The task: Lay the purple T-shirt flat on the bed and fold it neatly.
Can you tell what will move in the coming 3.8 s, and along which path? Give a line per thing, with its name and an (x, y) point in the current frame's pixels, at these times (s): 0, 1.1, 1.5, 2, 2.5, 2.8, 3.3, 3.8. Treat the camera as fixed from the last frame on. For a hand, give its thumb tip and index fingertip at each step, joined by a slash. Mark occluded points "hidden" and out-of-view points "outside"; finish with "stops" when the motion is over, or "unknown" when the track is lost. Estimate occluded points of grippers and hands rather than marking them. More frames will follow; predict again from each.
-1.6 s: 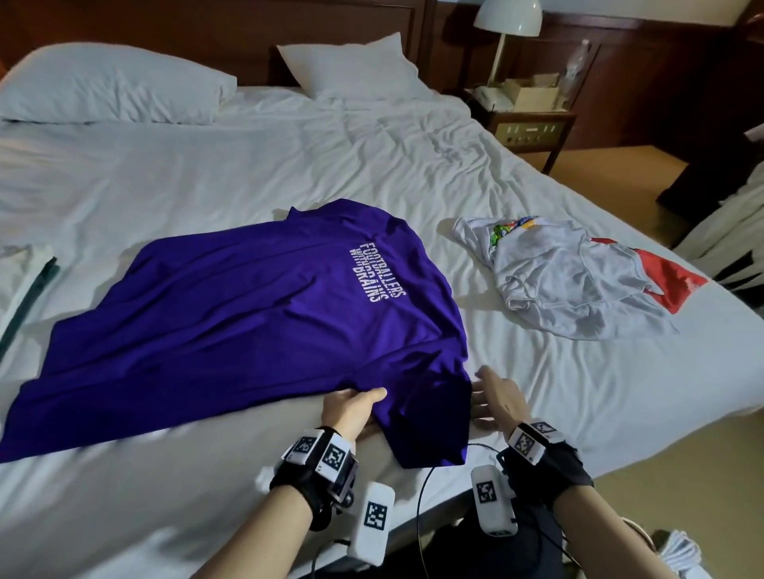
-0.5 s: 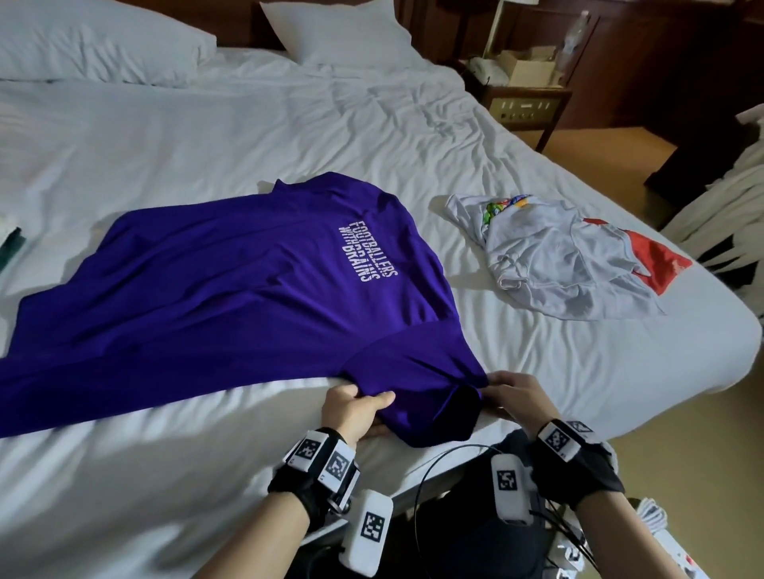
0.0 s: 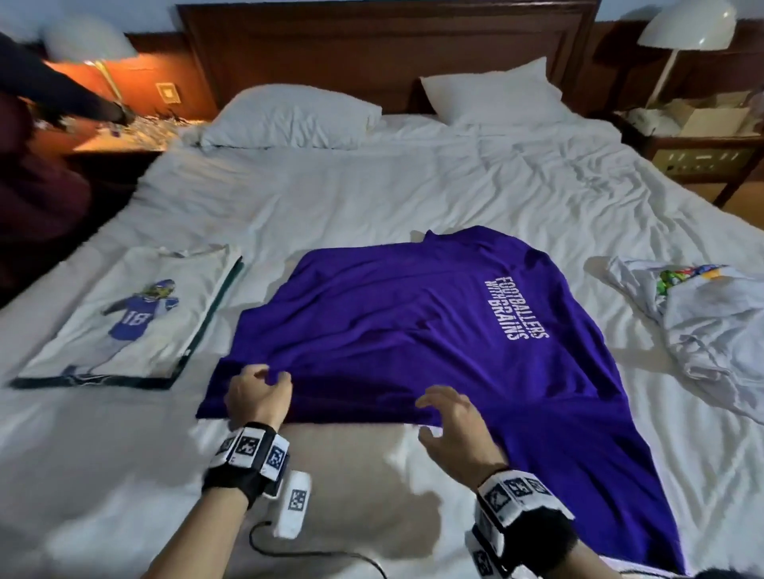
purple T-shirt: (418, 334) (404, 347) (399, 350) (403, 344) (399, 347) (393, 347) (414, 320) (393, 327)
left hand: (284, 374)/(271, 373) (204, 448)/(192, 458) (481, 441)/(480, 465) (548, 457)/(533, 469) (528, 396)/(510, 390) (530, 427)/(504, 392) (308, 265)/(301, 262) (301, 248)/(301, 254)
right hand: (424, 429)/(414, 403) (394, 470)/(359, 428) (598, 429)/(641, 430) (669, 455)/(674, 485) (617, 370)/(628, 403) (617, 365)/(623, 374) (390, 261)/(387, 252) (346, 261)/(352, 253)

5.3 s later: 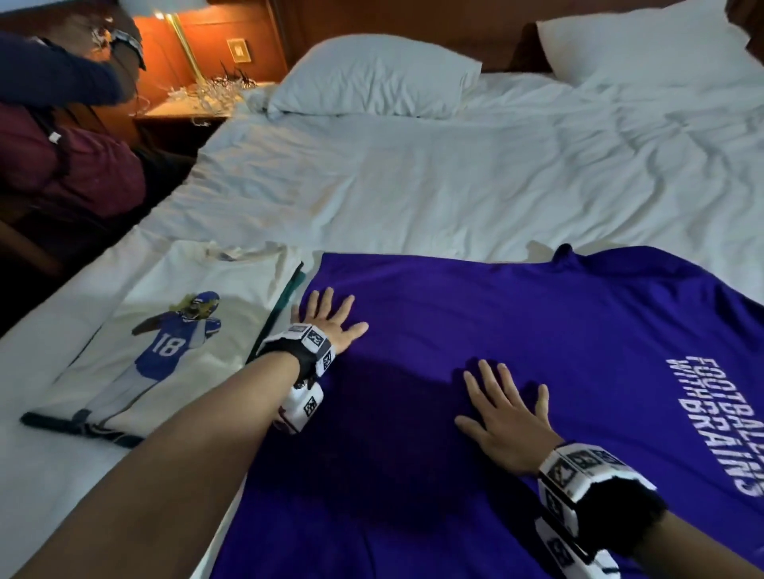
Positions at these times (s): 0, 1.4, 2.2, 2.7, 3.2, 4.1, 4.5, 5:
purple T-shirt: (525, 400) (525, 400) (475, 396) (470, 393) (470, 393) (514, 406) (530, 390) (532, 389)
left hand: (362, 325)/(346, 297) (364, 565)/(324, 519) outside outside (696, 491)/(615, 422) (588, 242)/(542, 261) (582, 227)/(579, 220) (563, 242)/(565, 221)
right hand: (457, 416)/(464, 372) outside/(554, 541) outside outside outside (617, 244)/(636, 256) (676, 240)/(650, 218) (666, 223)/(640, 193)

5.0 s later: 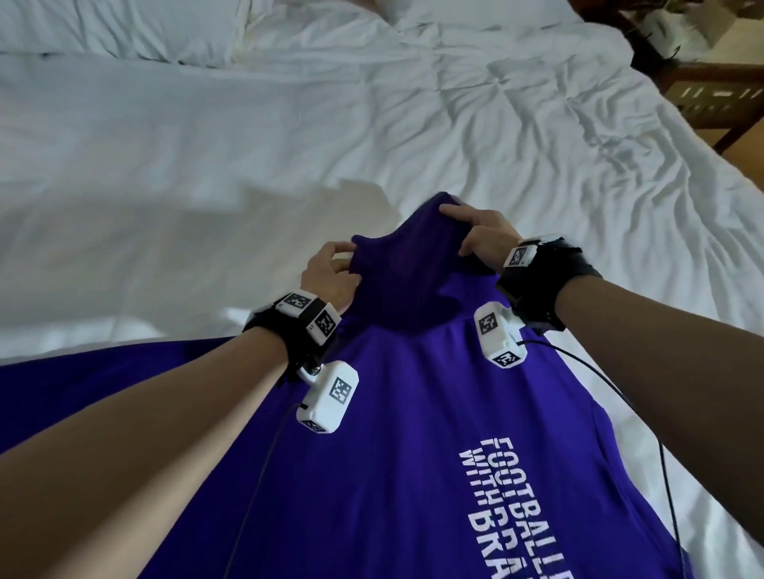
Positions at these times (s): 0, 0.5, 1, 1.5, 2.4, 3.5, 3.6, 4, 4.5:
purple T-shirt: (328, 501) (282, 531) (255, 561) (257, 560) outside (266, 559) (257, 564) (258, 539) (255, 520)
left hand: (357, 283)/(357, 251) (99, 371)/(73, 364) outside (32, 443)/(11, 395) outside outside outside outside outside
right hand: (466, 252)/(440, 207) (267, 340)/(273, 313) (239, 345)/(244, 326) outside/(257, 498) outside outside outside outside outside

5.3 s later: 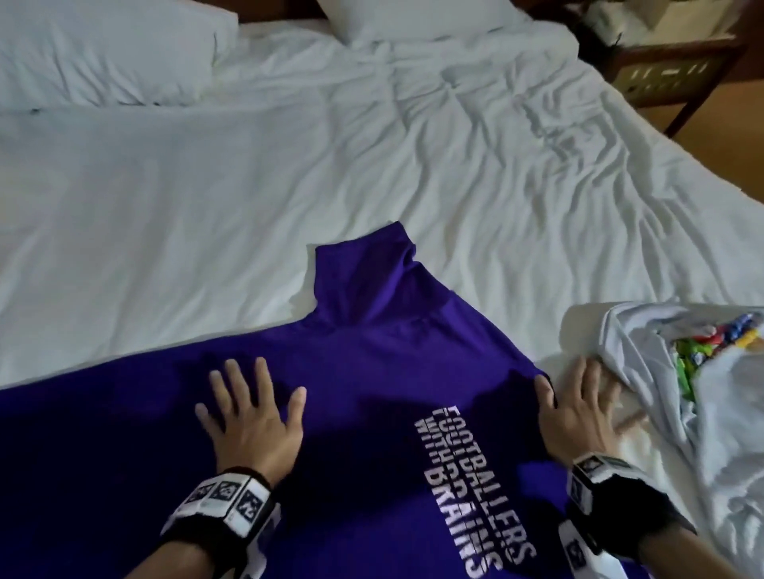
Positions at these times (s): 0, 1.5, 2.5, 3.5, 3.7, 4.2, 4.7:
purple T-shirt: (263, 501) (309, 480) (284, 511) (275, 547) stops
left hand: (297, 389)/(261, 359) (318, 270)/(328, 255) (108, 376)/(102, 375) (149, 500)/(143, 445) (10, 569)/outside outside outside
right hand: (541, 373)/(575, 357) (384, 237)/(364, 227) (258, 335)/(266, 327) (192, 476)/(219, 415) outside outside outside

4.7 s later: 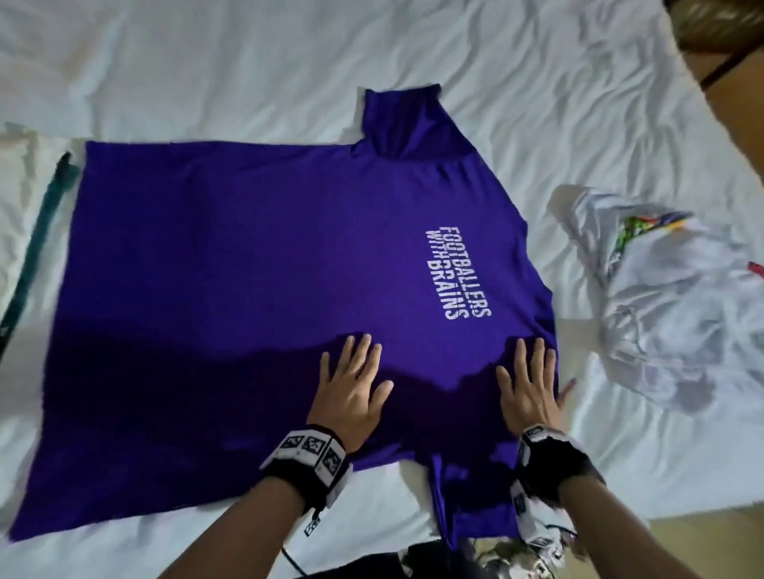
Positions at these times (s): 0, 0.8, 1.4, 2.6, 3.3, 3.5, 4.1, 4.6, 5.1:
purple T-shirt: (310, 293) (309, 283) (309, 259) (302, 259) (298, 257) (299, 254) (299, 254) (316, 253) (316, 250)
left hand: (387, 386)/(378, 344) (323, 430)/(329, 419) (291, 338)/(292, 317) (57, 336)/(52, 342) (53, 318)/(49, 323) (150, 334)/(136, 305) (355, 333)/(353, 306) (440, 279)/(438, 266) (408, 237)/(396, 253)
right hand: (500, 371)/(523, 346) (562, 458)/(546, 427) (442, 326)/(426, 253) (304, 325)/(307, 311) (313, 303)/(319, 291) (271, 348)/(271, 308) (443, 333)/(453, 304) (512, 329)/(525, 316) (537, 326)/(539, 313)

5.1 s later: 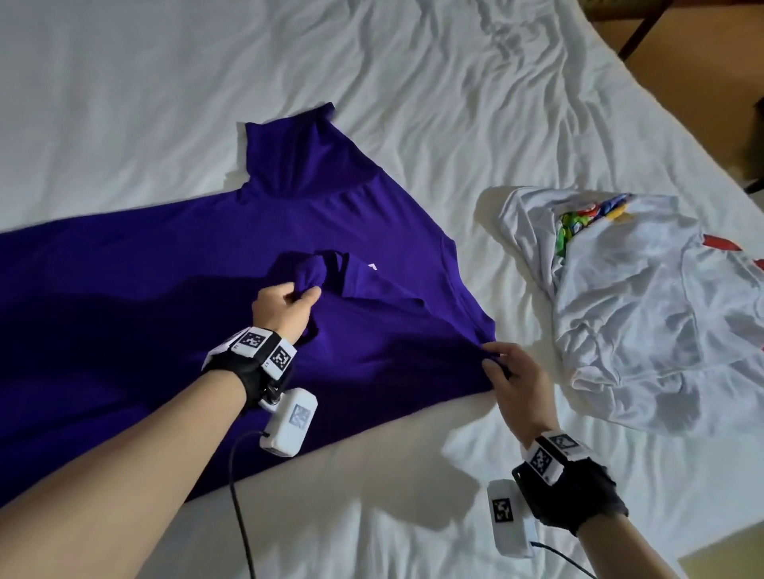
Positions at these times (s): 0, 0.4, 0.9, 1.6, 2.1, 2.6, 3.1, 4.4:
purple T-shirt: (203, 328) (198, 329) (193, 328) (200, 337) (200, 337) (200, 337) (200, 337) (225, 335)
left hand: (317, 288)/(307, 309) (311, 284)/(302, 309) (309, 273)/(310, 264) (346, 376)/(342, 334) (196, 402)/(205, 376) (109, 483)/(104, 434) (138, 325)/(135, 288) (176, 236)/(174, 214)
right hand: (485, 364)/(483, 350) (390, 314)/(396, 280) (397, 244)/(394, 250) (404, 363)/(387, 333) (326, 362)/(323, 326) (164, 470)/(171, 417) (186, 309)/(202, 264) (312, 138)/(309, 139)

